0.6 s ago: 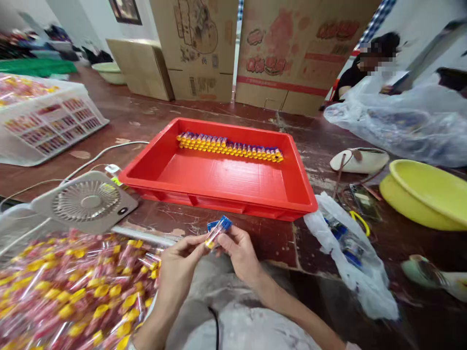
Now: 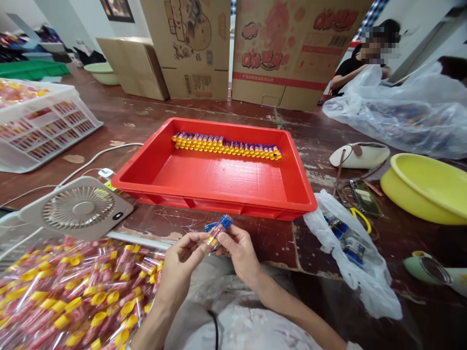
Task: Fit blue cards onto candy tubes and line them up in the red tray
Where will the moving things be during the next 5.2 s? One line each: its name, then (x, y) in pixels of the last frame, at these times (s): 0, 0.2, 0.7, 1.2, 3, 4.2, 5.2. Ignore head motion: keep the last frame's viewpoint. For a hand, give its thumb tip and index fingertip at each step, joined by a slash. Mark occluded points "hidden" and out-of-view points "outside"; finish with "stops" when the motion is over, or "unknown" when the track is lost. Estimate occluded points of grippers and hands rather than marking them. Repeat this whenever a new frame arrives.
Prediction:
pink candy tube with yellow cap: (215, 235) (223, 227) (226, 137) (228, 138) hidden hidden hidden
blue card sleeve: (224, 224) (231, 219) (228, 135) (230, 134) hidden hidden hidden
pink candy tube with yellow cap: hidden hidden hidden hidden (107, 291) (210, 245) (214, 233)
left hand: (211, 243)/(211, 237) (220, 228)/(214, 231) (231, 139)/(227, 138) (232, 140)/(225, 135) (125, 288)/(118, 283) (210, 261)/(208, 240) (211, 243)/(209, 236)
right hand: (218, 235)/(213, 235) (228, 227)/(218, 222) unknown

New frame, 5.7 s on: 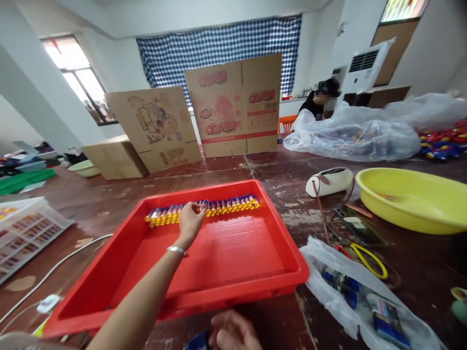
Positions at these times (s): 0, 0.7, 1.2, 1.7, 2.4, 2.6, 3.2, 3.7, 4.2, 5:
blue card sleeve: hidden hidden outside (213, 337) (211, 347) outside outside outside outside (207, 342)
left hand: (204, 208)/(200, 208) (185, 243)/(183, 243) outside outside outside outside outside outside outside outside
right hand: (219, 336)/(212, 323) (217, 328)/(220, 343) outside (211, 345)/(224, 347) outside outside outside outside outside outside

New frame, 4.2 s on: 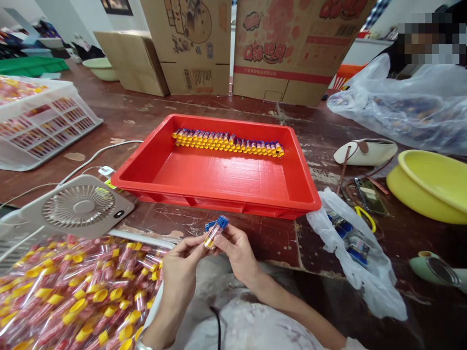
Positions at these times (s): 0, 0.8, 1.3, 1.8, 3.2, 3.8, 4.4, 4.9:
pink candy tube with yellow cap: (213, 235) (228, 224) (240, 135) (242, 136) hidden hidden hidden hidden
blue card sleeve: (221, 225) (234, 218) (244, 133) (245, 132) hidden hidden hidden hidden
pink candy tube with yellow cap: hidden hidden hidden hidden hidden (148, 272) (209, 251) (211, 251)
left hand: (210, 242)/(206, 236) (223, 228)/(218, 230) (244, 135)/(241, 136) (243, 137)/(239, 136) (127, 320)/(128, 324) (144, 287)/(148, 260) (203, 266)/(203, 250) (208, 265)/(206, 250)
right hand: (214, 237)/(210, 234) (234, 228)/(222, 221) unknown

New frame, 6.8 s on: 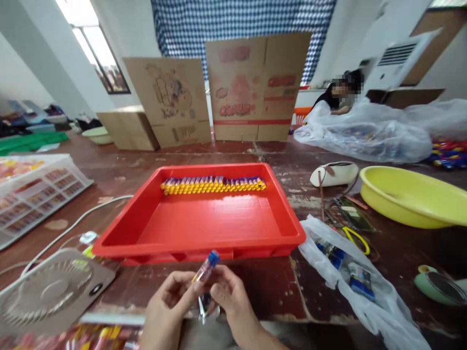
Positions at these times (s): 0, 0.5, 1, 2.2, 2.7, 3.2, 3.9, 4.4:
pink candy tube with yellow cap: (204, 272) (227, 177) (226, 179) hidden hidden hidden hidden hidden
blue card sleeve: (212, 260) (229, 174) (229, 176) hidden hidden hidden hidden hidden
pink candy tube with yellow cap: hidden hidden hidden hidden hidden outside (203, 315) (205, 324)
blue card sleeve: hidden hidden hidden (226, 270) (223, 273) (221, 272) (219, 282) (219, 280)
left hand: (201, 279)/(197, 277) (233, 174)/(228, 174) (231, 177)/(228, 176) outside/(155, 333) outside outside (201, 332)/(196, 315) (202, 342)/(203, 324)

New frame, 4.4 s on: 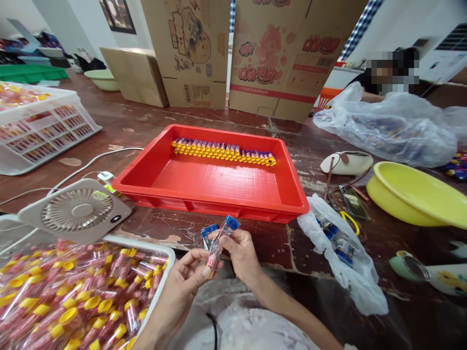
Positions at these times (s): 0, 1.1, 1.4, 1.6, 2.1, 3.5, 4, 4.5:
pink candy tube with yellow cap: (215, 256) (210, 247) (207, 245) (208, 244) (210, 242) (247, 145) hidden hidden
blue card sleeve: (229, 227) (219, 230) (216, 232) (216, 232) (218, 231) (250, 143) hidden hidden
left hand: (212, 266)/(212, 256) (206, 258)/(206, 242) (205, 252)/(203, 244) (206, 250)/(202, 244) (208, 247)/(204, 241) (250, 145)/(246, 143) (200, 249)/(202, 242) (208, 261)/(213, 244)
right hand: (219, 237)/(212, 236) (216, 239)/(210, 237) (211, 241)/(207, 242) (211, 241)/(207, 240) (213, 238)/(208, 236) unknown

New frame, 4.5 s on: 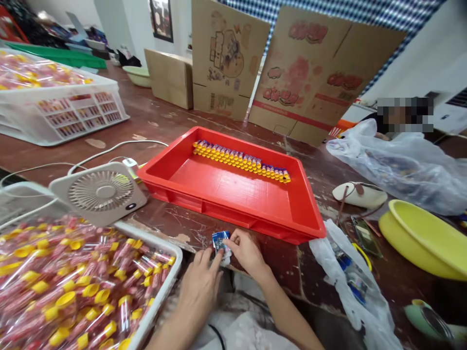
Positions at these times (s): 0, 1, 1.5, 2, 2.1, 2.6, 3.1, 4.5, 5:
pink candy tube with yellow cap: hidden hidden hidden (176, 273) (197, 268) (229, 255) (232, 251) (282, 161) (265, 164)
blue card sleeve: (222, 239) (234, 234) (242, 234) (247, 232) (249, 232) (253, 234) (240, 236) (284, 155) (265, 159)
left hand: (216, 268)/(222, 250) (218, 274)/(224, 254) outside (178, 283)/(176, 264) (198, 278)/(195, 262) (231, 266)/(225, 254) (234, 261)/(226, 249) unknown
right hand: (226, 238)/(230, 245) (232, 239)/(238, 246) (239, 239)/(241, 236) (244, 232)/(244, 233) (245, 232)/(244, 233) (251, 236)/(246, 237) (238, 247)/(226, 246) (279, 159)/(281, 160) (266, 157)/(269, 158)

